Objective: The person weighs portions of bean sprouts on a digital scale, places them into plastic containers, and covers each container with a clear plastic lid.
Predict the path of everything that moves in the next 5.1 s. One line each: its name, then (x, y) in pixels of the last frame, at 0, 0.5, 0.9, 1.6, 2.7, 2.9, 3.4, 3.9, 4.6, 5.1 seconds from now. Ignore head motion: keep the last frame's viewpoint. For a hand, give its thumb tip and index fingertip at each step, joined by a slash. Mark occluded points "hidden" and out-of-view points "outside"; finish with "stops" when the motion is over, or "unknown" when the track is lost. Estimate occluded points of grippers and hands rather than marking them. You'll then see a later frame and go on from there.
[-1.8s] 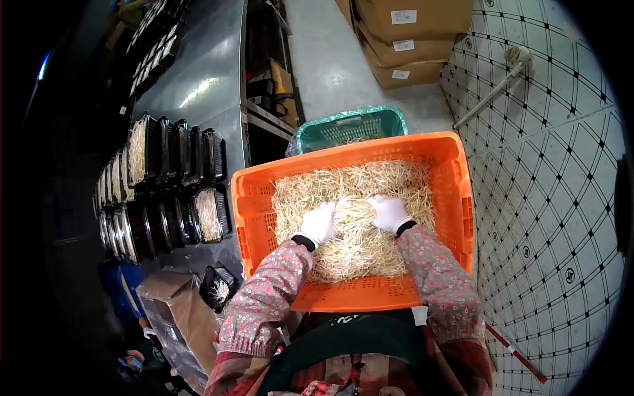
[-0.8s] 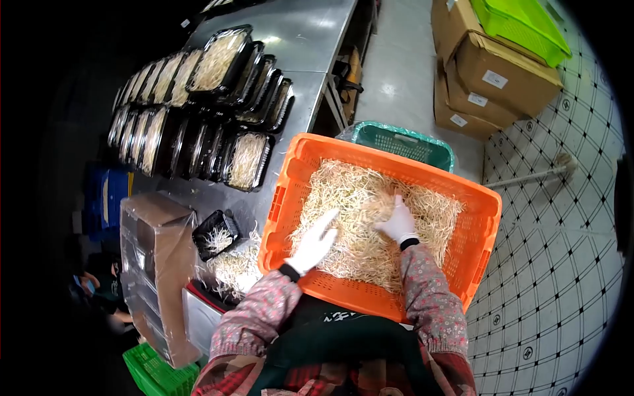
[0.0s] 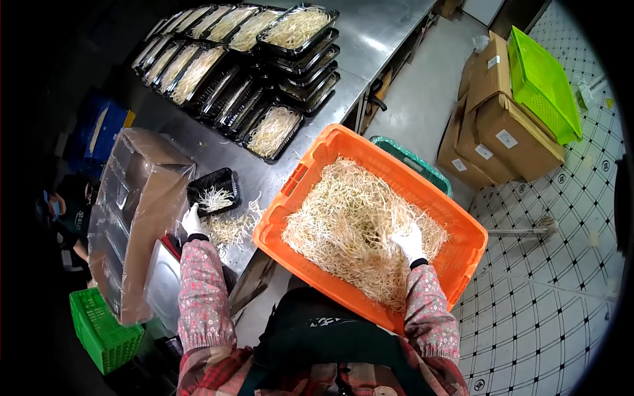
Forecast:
black plastic tray: (214, 192) (217, 197) (175, 228) (161, 275) (153, 280) stops
black plastic tray: hidden (172, 354) (172, 354) (172, 354) (172, 354) (172, 354) (167, 355) (108, 320) (185, 211) (99, 278)
handful of bean sprouts: (402, 220) (376, 205) (167, 239) (150, 286) (144, 281) (142, 287) stops
left hand: (197, 203)/(195, 204) (185, 210)/(183, 205) (156, 245)/(140, 232) (147, 290)/(137, 278) (154, 283)/(135, 275) (152, 288)/(132, 279) (178, 354)/(176, 351) (136, 319)/(133, 311) (125, 310)/(120, 302) (144, 292)/(136, 283)
right hand: (390, 237)/(401, 216) (367, 226)/(375, 192) (178, 237)/(166, 224) (158, 295)/(148, 279) (158, 260)/(156, 252) (145, 262)/(147, 254) (168, 216)/(170, 214) (111, 294)/(103, 287) (214, 194)/(211, 173) (151, 284)/(146, 280)

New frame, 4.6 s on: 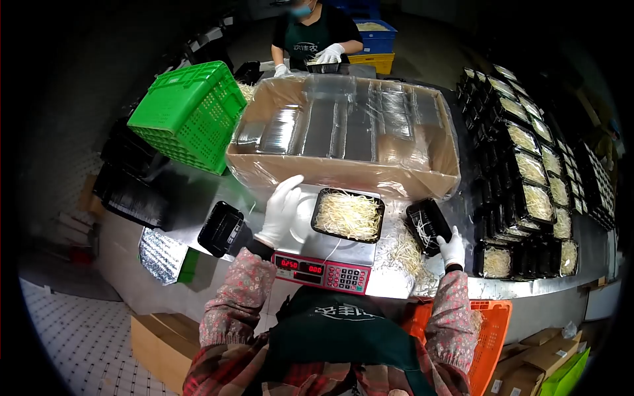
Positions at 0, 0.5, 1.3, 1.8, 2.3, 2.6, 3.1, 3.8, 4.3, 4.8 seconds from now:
clear plastic lid: hidden hidden hidden hidden hidden hidden hidden hidden (382, 133) (347, 212)
left hand: (295, 191)/(300, 178) (333, 213)/(337, 196) (352, 240)/(354, 198) (353, 238)/(358, 196) (341, 217)/(343, 187) (319, 187)/(320, 172) (340, 234)/(338, 190) (366, 234)/(367, 193) (272, 163)/(316, 173) (316, 211)/(317, 194)
right hand: (441, 238)/(455, 227) (356, 224)/(358, 217) (374, 220)/(380, 220) (389, 240)/(387, 220) (428, 228)/(431, 220) (326, 262)/(319, 253) (412, 224)/(416, 214) (402, 144)/(420, 125) (417, 142)/(412, 132) (381, 211)/(383, 190)

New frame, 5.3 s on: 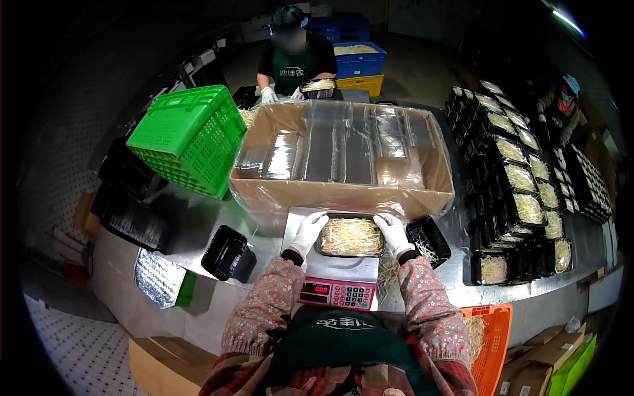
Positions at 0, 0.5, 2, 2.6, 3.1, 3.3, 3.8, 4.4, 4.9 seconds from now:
black plastic tray: (352, 237) (352, 236) (492, 274) (504, 264) stops
clear plastic lid: (352, 235) (352, 235) (493, 273) (505, 263) stops
handful of bean sprouts: (352, 237) (352, 236) (492, 274) (504, 263) stops
left hand: (324, 217)/(326, 212) (325, 226)/(323, 224) (425, 270)/(429, 258) (425, 292)/(432, 283) (437, 353)/(462, 355) (435, 366)/(460, 376) (457, 362)/(472, 358) (458, 349)/(471, 343) (452, 352)/(472, 341)
right hand: (374, 218)/(373, 216) (379, 221)/(382, 223) (497, 288)/(498, 287) (498, 370)/(500, 368) outside (420, 392)/(447, 386) (456, 377)/(464, 371) (459, 359)/(469, 356) (458, 357)/(470, 355)

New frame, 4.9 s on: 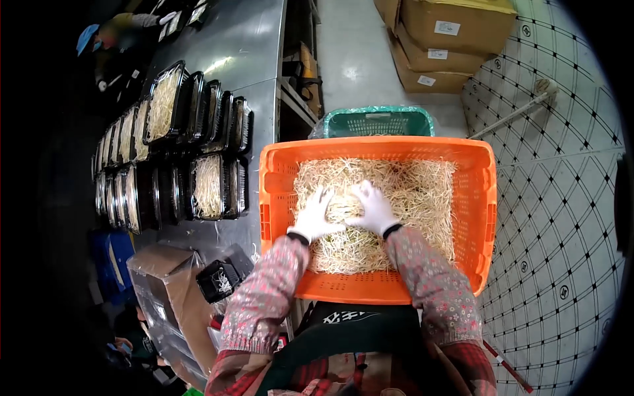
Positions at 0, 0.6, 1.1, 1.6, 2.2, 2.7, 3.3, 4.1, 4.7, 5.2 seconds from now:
left hand: (341, 228)/(330, 190) (328, 277)/(332, 250) (326, 261)/(325, 250) (304, 269)/(304, 259) (296, 266)/(296, 255) (311, 238)/(306, 219) (327, 184)/(306, 159) (327, 242)/(330, 221) (329, 232)/(326, 189) (322, 246)/(307, 210)
right hand: (347, 224)/(352, 188) (349, 235)/(347, 214) (404, 247)/(425, 208) (416, 234)/(425, 203) (419, 217)/(407, 191) (392, 190)/(392, 167) (360, 192)/(363, 159) (333, 212)/(326, 185) (351, 218)/(347, 195) (339, 214)/(335, 198)

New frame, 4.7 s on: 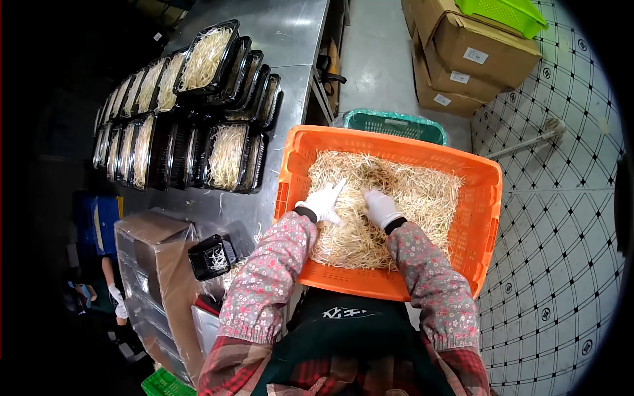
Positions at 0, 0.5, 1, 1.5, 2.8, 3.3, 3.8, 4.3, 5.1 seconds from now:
black plastic tray: (210, 257) (210, 257) (210, 257) (210, 257) (210, 257) (212, 257) (206, 279) (197, 354) (204, 366)
handful of bean sprouts: hidden hidden hidden (352, 186) (333, 215) (336, 219) (271, 256) (194, 360) (204, 366)
left hand: (340, 222)/(343, 181) (333, 235)/(324, 196) (315, 244)/(318, 209) (303, 251)/(304, 243) (296, 254)/(307, 243) (195, 276)/(199, 277) (197, 299)/(187, 298) (202, 364)/(192, 356) (201, 379)/(191, 373)
right hand: (362, 212)/(362, 189) (353, 206)/(350, 191) (347, 260)/(329, 214) (363, 198)/(358, 169) (343, 233)/(346, 189) (347, 238)/(342, 202) (287, 270)/(262, 232) (197, 358)/(189, 358) (185, 346)/(166, 335)

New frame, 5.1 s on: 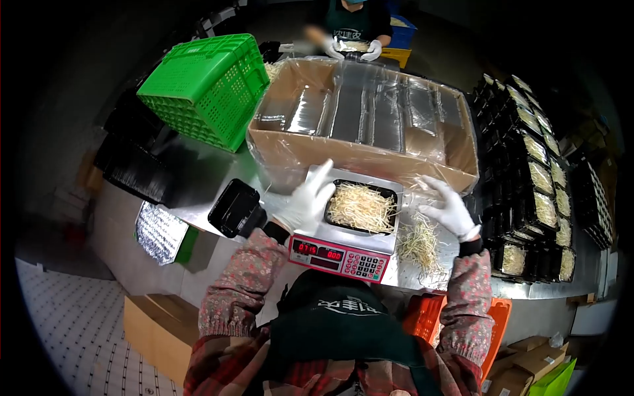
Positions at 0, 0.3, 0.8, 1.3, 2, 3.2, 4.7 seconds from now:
handful of bean sprouts: (361, 207) (371, 210) (373, 207) (358, 206) (367, 204) (362, 206) (362, 206)
left hand: (331, 190)/(329, 166) (365, 217)/(370, 188) (372, 223)/(369, 190) (341, 221)/(329, 178) (367, 213)/(372, 190) (284, 206)/(288, 197) (433, 227)/(433, 226)
right hand: (420, 212)/(424, 178) (385, 232)/(390, 187) (411, 210)/(414, 209) (373, 206)/(372, 197) (357, 207)/(374, 182) (399, 238)/(401, 214) (470, 236)/(470, 237)

